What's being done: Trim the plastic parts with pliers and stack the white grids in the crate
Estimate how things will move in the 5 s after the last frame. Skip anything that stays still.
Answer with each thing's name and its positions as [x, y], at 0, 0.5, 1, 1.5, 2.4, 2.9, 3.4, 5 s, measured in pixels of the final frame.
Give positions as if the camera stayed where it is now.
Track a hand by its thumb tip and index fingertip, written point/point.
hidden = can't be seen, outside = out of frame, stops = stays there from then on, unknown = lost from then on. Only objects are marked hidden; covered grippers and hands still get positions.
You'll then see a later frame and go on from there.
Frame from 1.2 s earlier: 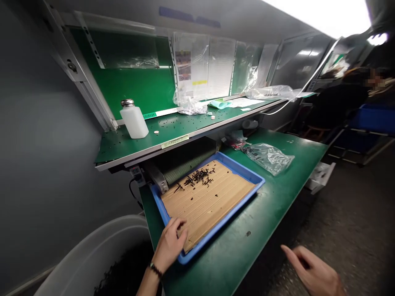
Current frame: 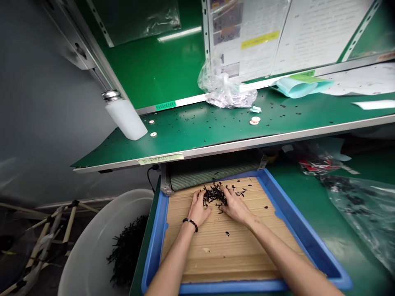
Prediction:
bunch of black plastic runners: [214, 196] [156, 223] hidden hidden hidden hidden hidden hidden
black branched plastic runner: hidden hidden [190, 251] [173, 235] hidden hidden hidden hidden
bunch of small black plastic parts: hidden [225, 193] [225, 193] [225, 193] [225, 193] [225, 193] [227, 192] [226, 215]
left hand: [208, 208]/[207, 192] [145, 236]/[141, 220] [113, 263]/[114, 255] [161, 241]/[167, 238] [203, 199]/[206, 190] [211, 189]/[211, 183] [220, 188]/[221, 182] [219, 212]/[224, 214]
right hand: [223, 205]/[221, 187] [161, 237]/[156, 217] [199, 228]/[198, 224] [231, 238]/[232, 233] [262, 200]/[253, 196] [248, 186]/[241, 180] [236, 186]/[230, 181] [231, 203]/[225, 203]

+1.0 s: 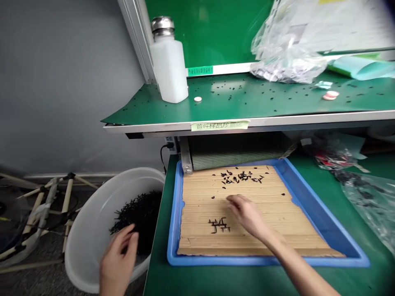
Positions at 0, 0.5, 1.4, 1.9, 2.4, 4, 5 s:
black branched plastic runner: [218, 225] [201, 210] hidden hidden hidden hidden hidden
bunch of small black plastic parts: [241, 177] [241, 177] [241, 177] [241, 177] [242, 176] [246, 196] [253, 196]
left hand: [137, 233]/[134, 226] [192, 214]/[195, 213] [224, 179]/[226, 171] [232, 170]/[230, 165] [240, 170]/[240, 165] [241, 192]/[245, 194] [237, 188]/[234, 181]
right hand: [228, 205]/[224, 201] [260, 216]/[257, 212] [284, 185]/[273, 180] [269, 171]/[260, 164] [257, 169]/[249, 165] [253, 185]/[245, 185] [272, 183]/[268, 182]

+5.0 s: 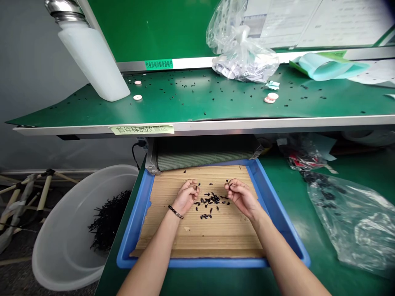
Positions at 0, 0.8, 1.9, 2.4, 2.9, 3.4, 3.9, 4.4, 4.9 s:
bunch of small black plastic parts: [210, 201] [225, 200] [210, 205] [202, 207] stops
handful of black plastic scraps: hidden hidden hidden [210, 193] [211, 196] hidden hidden [214, 205] [205, 203]
left hand: [196, 193]/[195, 185] [226, 198]/[224, 199] [215, 184]/[218, 192] [213, 184]/[215, 186] [211, 184]/[216, 188] [203, 196]/[205, 200] [205, 202]/[209, 199] [215, 192]/[220, 200] [206, 189]/[210, 197]
right hand: [230, 188]/[228, 187] [231, 198]/[228, 198] [216, 194]/[208, 191] [231, 184]/[224, 181] [223, 191]/[219, 190] [221, 203]/[217, 204] [224, 204]/[221, 204] [224, 202]/[221, 198] [215, 198]/[209, 196]

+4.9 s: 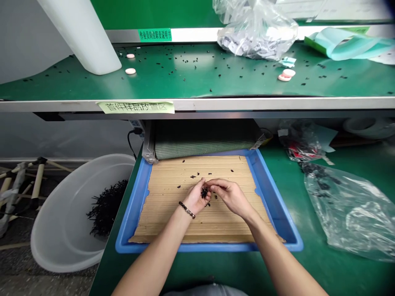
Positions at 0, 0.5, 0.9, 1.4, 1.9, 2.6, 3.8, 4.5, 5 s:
handful of black plastic scraps: [204, 192] [195, 190] [186, 188] hidden hidden [184, 189] [174, 188] hidden hidden
left hand: [206, 178]/[209, 186] [212, 201]/[210, 201] [188, 186]/[189, 185] [197, 189]/[201, 187] [194, 193]/[196, 193] [186, 179]/[190, 184] [178, 182]/[179, 180] [119, 182]/[125, 185] [97, 202]/[94, 198]
right hand: [215, 187]/[208, 185] [217, 192]/[215, 193] [215, 193]/[212, 196] [213, 195]/[212, 196] [204, 190]/[203, 191] [200, 188]/[200, 189] [196, 178]/[195, 180] [230, 182]/[228, 182] [228, 191]/[220, 183]

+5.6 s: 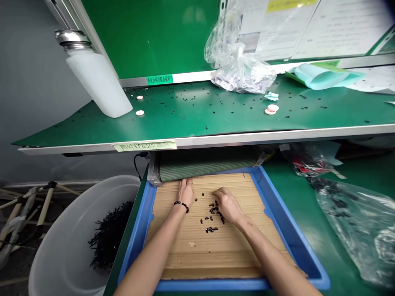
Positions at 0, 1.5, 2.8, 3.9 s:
bunch of small black plastic parts: [214, 214] [211, 226] [187, 240] hidden
left hand: [189, 190]/[194, 182] [211, 243]/[203, 212] [191, 215]/[192, 221] unknown
right hand: [223, 200]/[213, 192] [222, 217]/[214, 209] [195, 233]/[186, 222] [190, 236]/[182, 234]

